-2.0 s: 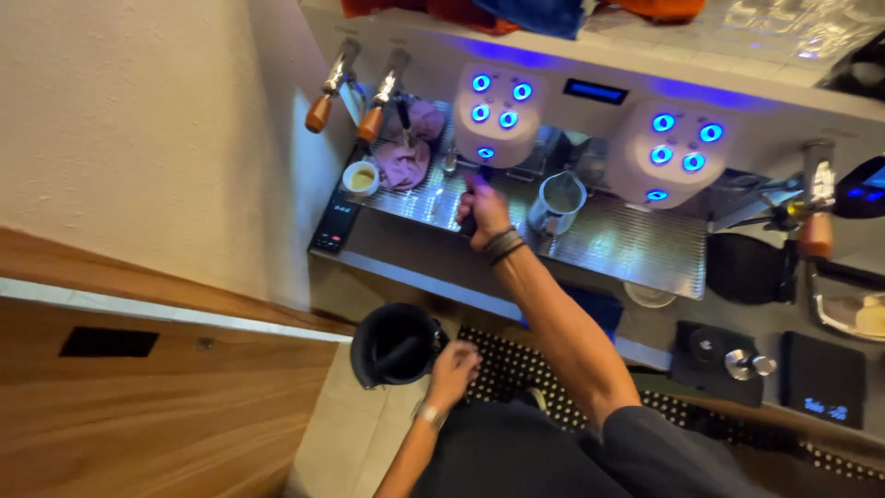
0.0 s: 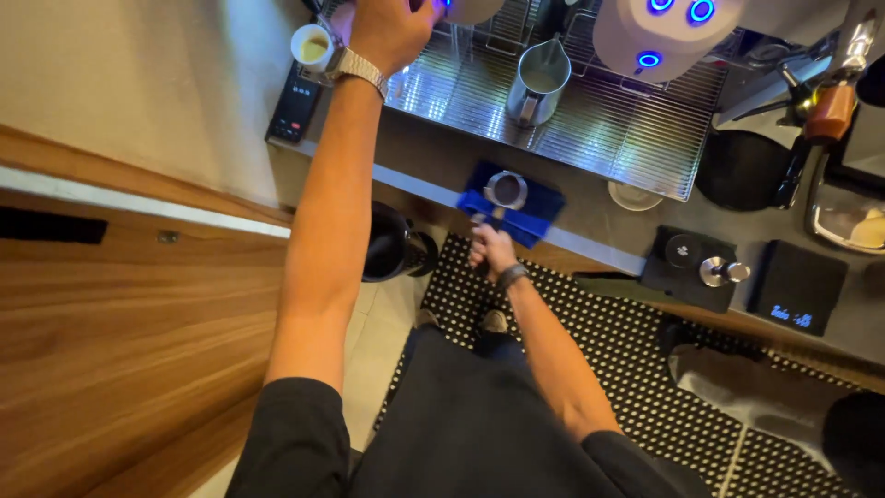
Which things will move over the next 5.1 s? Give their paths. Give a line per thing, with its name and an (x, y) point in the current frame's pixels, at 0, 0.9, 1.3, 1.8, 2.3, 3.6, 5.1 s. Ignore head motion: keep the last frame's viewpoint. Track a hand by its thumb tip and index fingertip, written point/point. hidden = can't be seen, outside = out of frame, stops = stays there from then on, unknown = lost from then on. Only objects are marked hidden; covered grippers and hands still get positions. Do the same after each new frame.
black-handled portafilter: (498, 210) (545, 228) (392, 248) (379, 247) (383, 245) (681, 389) (668, 386)
dark green cloth: (615, 288) (615, 288) (615, 288) (615, 288) (615, 288) (623, 291) (677, 341)
left hand: outside/(421, 12) (427, 45)/(415, 38) (320, 218)/(312, 210) (334, 270)/(334, 269) (336, 272)/(335, 270) (608, 298)/(594, 295) (631, 331)/(633, 326)
right hand: (472, 228)/(484, 240) (515, 242)/(524, 260) (388, 265)/(389, 269) (371, 262)/(386, 251) (374, 263)/(392, 251) (705, 395)/(665, 389) (688, 396)/(661, 405)

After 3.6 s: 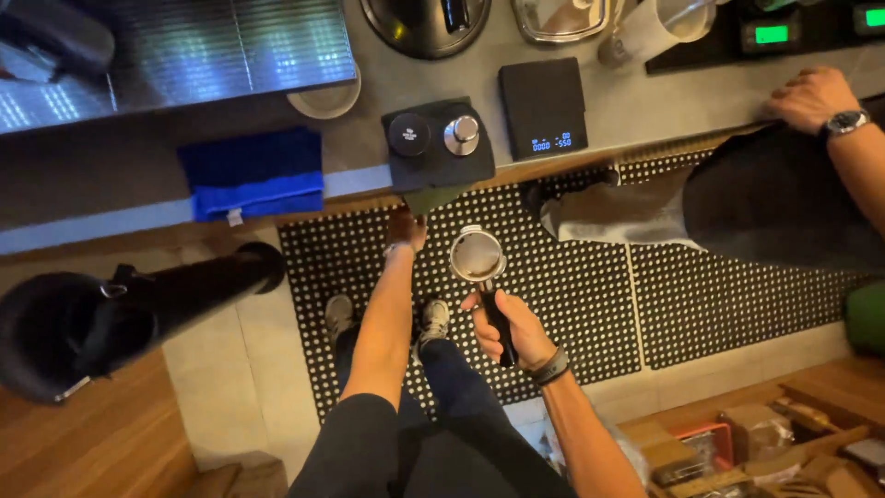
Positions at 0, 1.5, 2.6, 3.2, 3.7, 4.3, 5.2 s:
black-handled portafilter: (485, 286) (488, 290) (471, 275) (492, 301) (489, 278) (484, 295) (497, 295)
dark green cloth: (431, 201) (450, 260) (454, 230) (458, 269) (456, 251) (469, 265) (462, 283)
left hand: (425, 215)/(415, 218) (407, 258)/(408, 251) (439, 261)/(430, 253) (445, 282)/(425, 264) (424, 273)/(411, 258) (464, 303)/(472, 244) (482, 312)/(472, 257)
right hand: (494, 287)/(460, 301) (494, 290)/(478, 312) (472, 289)/(481, 294) (498, 304)/(485, 325) (495, 291)/(494, 296) (482, 307)/(477, 326) (495, 309)/(492, 326)

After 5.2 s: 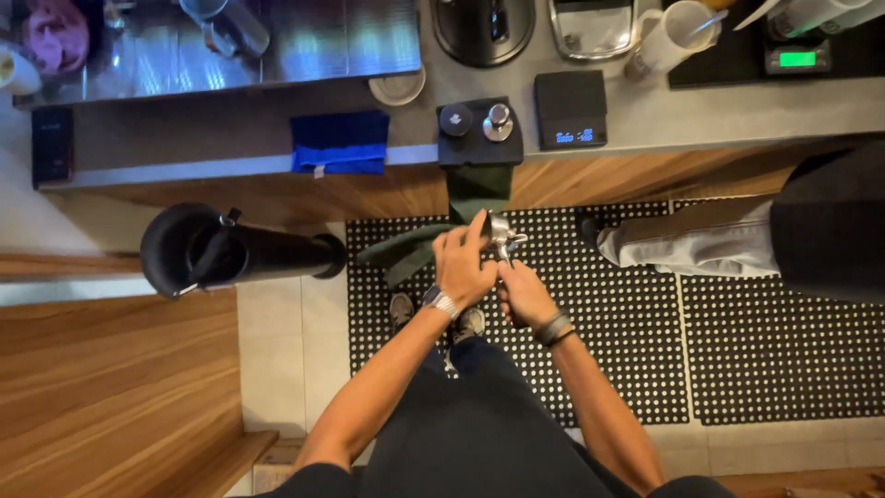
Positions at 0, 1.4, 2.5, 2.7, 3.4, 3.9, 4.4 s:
black-handled portafilter: (503, 252) (509, 249) (495, 241) (511, 250) (492, 243) (510, 251) (405, 100)
dark green cloth: (463, 208) (477, 201) stops
left hand: (488, 264)/(484, 216) (458, 248)/(453, 228) (476, 250)/(468, 199) (460, 240)/(451, 227) (470, 244)/(459, 214) (437, 283)/(439, 291) (396, 243)/(389, 246)
right hand: (500, 262)/(497, 280) (515, 260)/(514, 271) (492, 254)/(503, 267) (512, 256)/(507, 272) (497, 260)/(509, 263) (505, 262)/(500, 271) (398, 115)/(408, 126)

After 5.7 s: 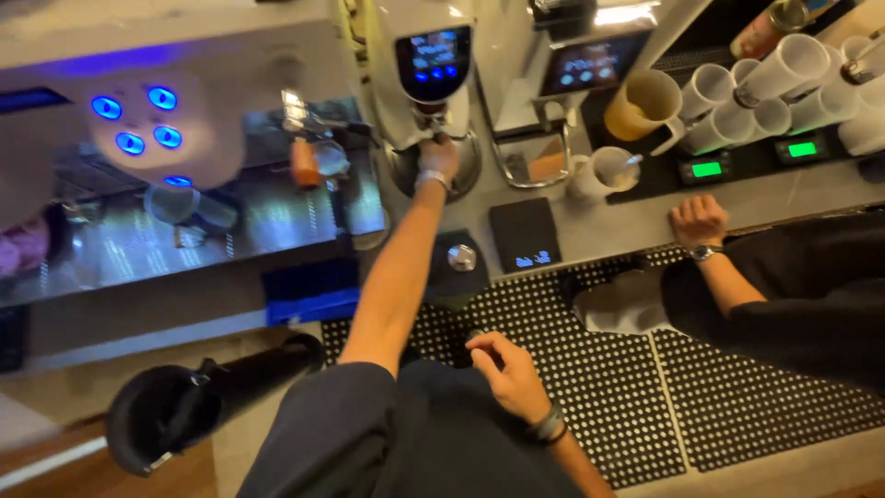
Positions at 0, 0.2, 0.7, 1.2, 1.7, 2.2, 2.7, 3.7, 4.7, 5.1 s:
black-handled portafilter: (437, 131) (429, 131) (442, 152) (543, 211) (537, 211) stops
metal spoon: (628, 165) (628, 165) (628, 165) (628, 165) (628, 165) (628, 165) (628, 165) (626, 194) (635, 197) (608, 198)
left hand: (443, 134)/(434, 140) (438, 135)/(425, 144) (457, 164)/(438, 173) (544, 225)/(526, 208) (513, 192)/(503, 174) (535, 209)/(527, 197) (519, 222)/(520, 217) (464, 269)/(464, 266) (500, 148)/(489, 111) (504, 150)/(487, 117)
right hand: (475, 350)/(467, 347) (529, 342)/(524, 341) (545, 224)/(541, 232) (596, 211)/(581, 207) (578, 255)/(580, 240) (575, 270)/(580, 246) (644, 183)/(652, 179) (631, 180)/(637, 182) (654, 207)/(654, 210) (626, 204)/(625, 208)

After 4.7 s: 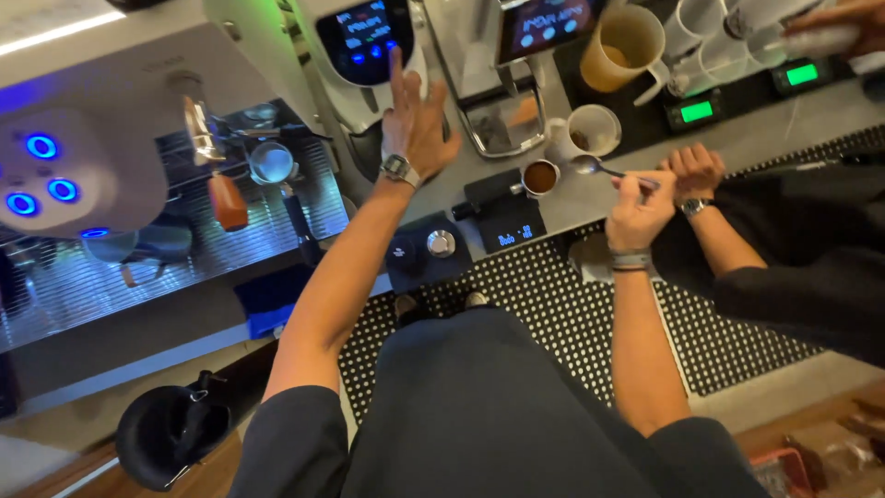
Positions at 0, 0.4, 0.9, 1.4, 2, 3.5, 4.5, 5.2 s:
metal spoon: (610, 172) (581, 175) (572, 175) (584, 176) (629, 141) (614, 123) stops
left hand: (460, 126)/(441, 87) (464, 129)/(440, 93) (465, 131)/(439, 91) (465, 132)/(439, 94) (466, 131)/(440, 95) (448, 132)/(427, 98) (437, 137)/(419, 101) (436, 134)/(413, 98)
right hand: (633, 177)/(632, 181) (603, 175)/(602, 179) (585, 174)/(587, 176) (602, 175)/(600, 177) (647, 147)/(647, 146) (550, 244)/(550, 237) (571, 237)/(576, 215) (570, 237)/(575, 219)

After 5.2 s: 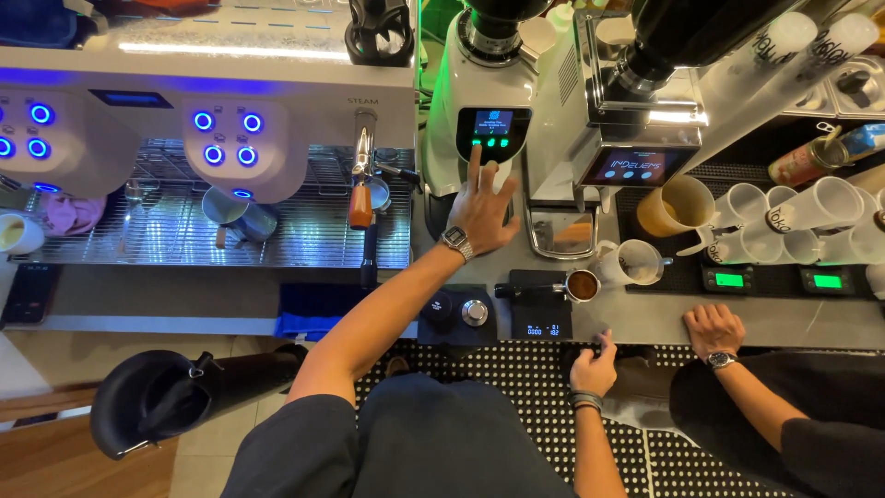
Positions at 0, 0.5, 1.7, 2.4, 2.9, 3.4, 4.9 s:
black-handled portafilter: (555, 288) (555, 288) (555, 288) (561, 287) (559, 285) (457, 422) (435, 369)
silver coffee tamper: (474, 313) (474, 313) (474, 313) (474, 313) hidden hidden (453, 335)
left hand: (515, 218)/(510, 185) (517, 224)/(513, 190) (537, 226)/(541, 193) (540, 295)/(538, 271) (545, 304)/(534, 283) (464, 431)/(442, 427) (446, 393)/(442, 378)
right hand: (591, 350)/(600, 335) (591, 350)/(598, 336) (594, 350)/(597, 337) (584, 355)/(597, 336) (573, 362)/(573, 326) (531, 312)/(460, 344) (462, 336)/(466, 323)

